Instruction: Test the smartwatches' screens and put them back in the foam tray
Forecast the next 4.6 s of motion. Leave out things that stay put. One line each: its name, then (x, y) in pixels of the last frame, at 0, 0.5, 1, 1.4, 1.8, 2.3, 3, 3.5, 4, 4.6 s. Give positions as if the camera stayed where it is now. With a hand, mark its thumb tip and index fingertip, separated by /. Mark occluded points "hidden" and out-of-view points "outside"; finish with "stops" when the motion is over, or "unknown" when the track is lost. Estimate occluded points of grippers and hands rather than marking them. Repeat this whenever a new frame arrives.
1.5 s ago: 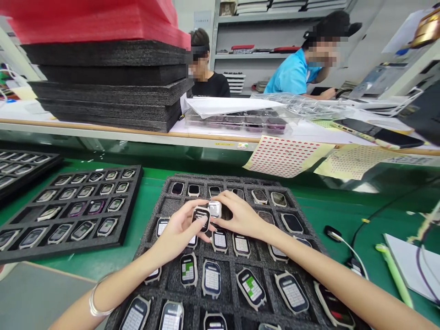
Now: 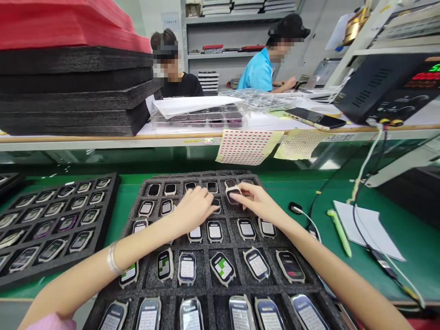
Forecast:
silver smartwatch body: (216, 205) (212, 196) (200, 192) (200, 195) (201, 197) (202, 199) (202, 199) (199, 198) (201, 194) (202, 196)
silver smartwatch body: (234, 195) (238, 174) (235, 192) (232, 193) (229, 194) (227, 196) (228, 195) (230, 198) (230, 193) (231, 194)
left hand: (217, 207)/(212, 204) (222, 190)/(217, 194) (215, 192)/(211, 181) (212, 197)/(208, 180) (209, 200)/(211, 185) (210, 202)/(213, 187) (209, 200)/(210, 184) (212, 198)/(208, 184) (203, 191)/(204, 179) (205, 198)/(209, 181)
right hand: (232, 194)/(232, 197) (245, 172)/(233, 162) (242, 191)/(226, 177) (239, 192)/(224, 179) (234, 193)/(222, 182) (232, 196)/(219, 183) (231, 196)/(219, 185) (235, 197)/(220, 183) (230, 194)/(221, 179) (230, 194)/(221, 177)

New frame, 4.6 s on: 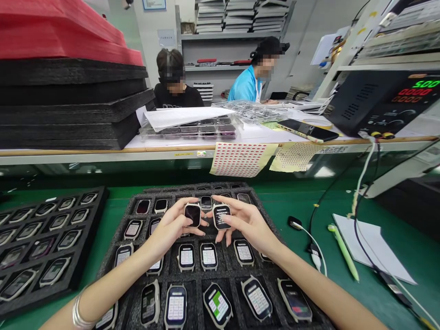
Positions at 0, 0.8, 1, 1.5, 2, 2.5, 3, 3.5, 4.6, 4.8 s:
silver smartwatch body: (192, 214) (193, 218) (191, 222) (189, 222) (190, 221) (191, 226) (189, 225) (189, 223) (191, 215) (192, 216)
silver smartwatch body: (222, 216) (233, 223) stops
silver smartwatch body: hidden hidden (253, 221) (231, 203) (222, 213) (222, 217) (221, 219) (220, 220) (219, 214) (222, 210)
left hand: (194, 219)/(200, 199) (204, 226)/(201, 205) (205, 227)/(203, 212) (197, 225)/(200, 210) (198, 226)/(201, 204) (198, 230)/(204, 213) (197, 229)/(202, 214) (196, 229)/(201, 214) (198, 218)/(197, 199) (195, 219)/(198, 198)
right hand: (221, 215)/(213, 195) (240, 223)/(235, 212) (250, 219)/(250, 217) (227, 198)/(224, 193) (227, 216)/(213, 195) (229, 217)/(214, 199) (228, 221)/(211, 202) (226, 223)/(210, 205) (225, 213)/(211, 199) (224, 210)/(214, 190)

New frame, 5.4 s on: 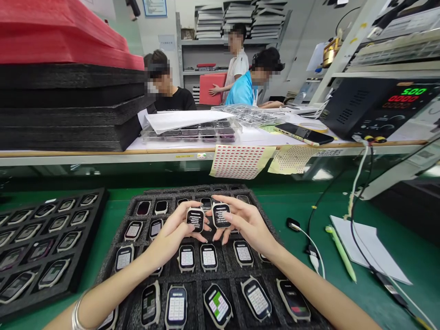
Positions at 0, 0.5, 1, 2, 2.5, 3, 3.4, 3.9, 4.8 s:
silver smartwatch body: (195, 219) (197, 222) (199, 224) (199, 220) (192, 222) (192, 228) (191, 227) (191, 227) (193, 218)
silver smartwatch body: (221, 215) (223, 217) (251, 218) hidden hidden hidden hidden hidden hidden
silver smartwatch body: (243, 199) (243, 199) (243, 199) (233, 203) (223, 215) (222, 221) (221, 224) (220, 223) (218, 217)
left hand: (194, 225)/(202, 205) (197, 228)/(204, 205) (207, 222)/(208, 209) (210, 224)/(207, 207) (205, 226)/(203, 209) (200, 232)/(204, 217) (198, 231)/(203, 218) (199, 230)/(202, 217) (202, 223)/(200, 202)
right hand: (222, 214)/(214, 195) (223, 233)/(215, 199) (250, 224)/(243, 208) (232, 196)/(221, 191) (230, 214)/(215, 199) (229, 221)/(213, 205) (227, 222)/(210, 209) (226, 222)/(210, 208) (224, 214)/(210, 203)

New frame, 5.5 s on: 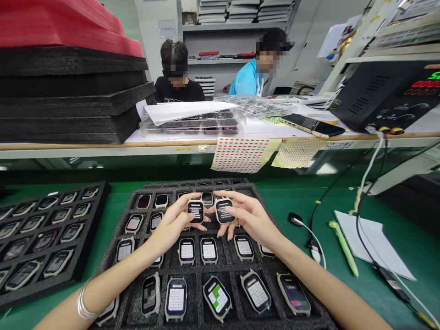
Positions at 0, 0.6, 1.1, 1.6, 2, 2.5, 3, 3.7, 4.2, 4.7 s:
silver smartwatch body: (195, 211) (196, 212) (196, 214) (198, 214) (209, 210) (208, 216) stops
silver smartwatch body: (224, 211) (224, 212) (244, 191) (244, 193) (245, 194) (247, 197) hidden hidden hidden hidden
silver smartwatch body: hidden hidden (227, 196) (226, 196) (223, 195) (238, 182) (230, 187) (228, 200) (223, 207) (222, 204)
silver smartwatch body: (207, 197) (207, 197) (207, 197) (207, 197) (208, 197) (209, 198) (200, 192) (195, 210) stops
left hand: (194, 213)/(202, 194) (200, 216)/(202, 194) (205, 210)/(205, 199) (206, 210)/(207, 200) (218, 220)/(215, 198) (212, 196)/(207, 197) (206, 186)/(209, 189) (204, 214)/(206, 201) stops
right hand: (225, 207)/(214, 191) (223, 227)/(214, 193) (241, 199)/(238, 186) (223, 196)/(221, 194) (222, 201)/(220, 190) (232, 182)/(225, 177) (236, 180)/(222, 172) (234, 197)/(218, 185) (229, 206)/(217, 192) (226, 205)/(214, 191)

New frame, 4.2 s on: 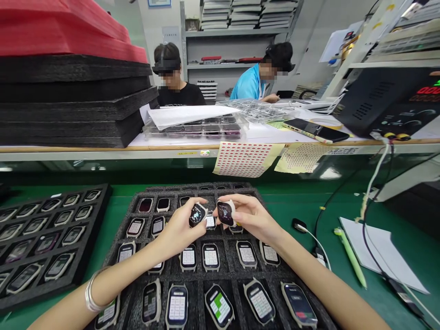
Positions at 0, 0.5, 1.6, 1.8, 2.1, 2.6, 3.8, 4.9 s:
silver smartwatch body: (225, 213) (224, 210) (223, 215) (222, 216) (222, 208) (224, 208) (227, 208) (223, 195)
silver smartwatch body: (198, 214) (198, 215) (195, 216) (195, 215) (196, 208) (196, 208) (199, 210) (204, 197)
left hand: (205, 219)/(208, 202) (205, 220)/(208, 205) (203, 221)/(207, 203) (204, 220)/(207, 203) (205, 214)/(203, 197) (199, 216)/(200, 194) (200, 218)/(204, 197) (211, 205)/(209, 191)
right hand: (232, 213)/(219, 197) (228, 211)/(216, 197) (227, 215)/(214, 201) (227, 215)/(214, 202) (223, 222)/(214, 198) (220, 223)/(216, 197) (230, 201)/(218, 191) (221, 203)/(218, 189)

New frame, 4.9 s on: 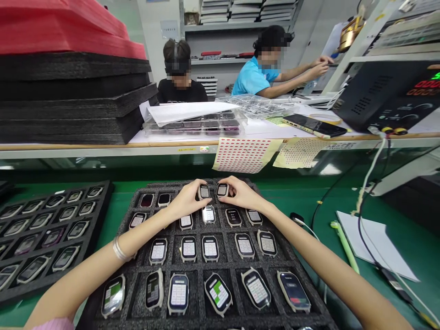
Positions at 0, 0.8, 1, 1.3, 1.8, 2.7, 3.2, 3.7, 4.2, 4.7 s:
silver smartwatch body: (164, 199) (163, 195) (162, 195) (151, 190) (147, 189) (153, 201) (151, 199) stops
silver smartwatch body: hidden (184, 194) (184, 194) (192, 183) (183, 195) stops
left hand: (211, 199)/(209, 186) (173, 195)/(168, 197) (176, 193)/(169, 199) (171, 187)/(177, 187) (173, 194)/(172, 183) (173, 207)/(174, 192) (171, 206)/(174, 192) (170, 206)/(174, 192) (170, 206)/(173, 191) (172, 204)/(172, 186)
right hand: (221, 198)/(218, 184) (182, 198)/(181, 195) (181, 197)/(181, 191) (187, 181)/(187, 179) (187, 192)/(178, 182) (188, 195)/(181, 185) (186, 198)/(179, 187) (186, 197)/(179, 187) (185, 198)/(179, 188) (186, 194)/(179, 184)

